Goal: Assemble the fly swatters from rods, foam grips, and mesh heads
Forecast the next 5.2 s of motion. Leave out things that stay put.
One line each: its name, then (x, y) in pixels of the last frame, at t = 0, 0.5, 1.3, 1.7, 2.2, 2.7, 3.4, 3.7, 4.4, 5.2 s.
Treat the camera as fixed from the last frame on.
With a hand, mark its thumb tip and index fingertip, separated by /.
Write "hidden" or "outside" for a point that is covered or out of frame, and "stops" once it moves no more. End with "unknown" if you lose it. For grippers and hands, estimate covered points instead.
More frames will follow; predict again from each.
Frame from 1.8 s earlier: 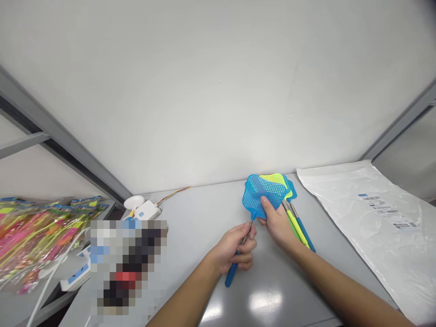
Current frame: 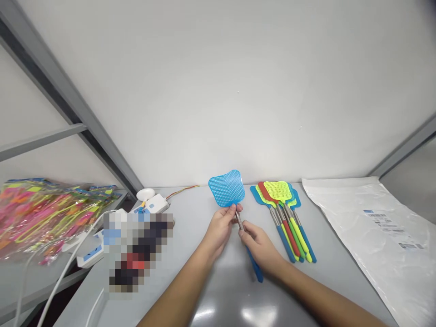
blue telescopic fly swatter: (237, 214) (215, 208) (214, 219) (232, 213) (231, 212) (223, 201) (212, 189) (199, 187) (202, 190) (226, 204)
left hand: (236, 205)/(241, 210) (206, 189)/(210, 192) (184, 184)/(190, 191) (210, 192)/(217, 196) (199, 191)/(212, 195) (231, 202)/(248, 213) (211, 186)/(229, 190) (240, 206)/(255, 217) (245, 203)/(259, 216) (232, 201)/(245, 211)
right hand: (239, 232)/(247, 241) (237, 243)/(250, 249) (253, 252)/(267, 270) (273, 248)/(278, 262) (281, 240)/(287, 254) (281, 238)/(284, 248) (317, 246)/(315, 253) (300, 244)/(301, 253) (324, 263)/(319, 263) (300, 260)/(293, 257)

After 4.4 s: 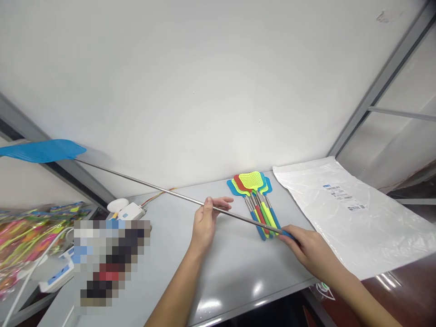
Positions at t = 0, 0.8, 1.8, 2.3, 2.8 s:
blue telescopic fly swatter: (167, 192) (194, 201) (225, 210) (221, 209) (258, 191)
left hand: (208, 197)/(224, 206) (197, 197)/(211, 204) (217, 204)/(231, 201) (215, 202)/(226, 204) (247, 226)/(251, 226)
right hand: (283, 236)/(282, 238) (263, 238)/(260, 237) (243, 224)/(246, 234) (244, 242)/(250, 250) (264, 209)/(265, 203)

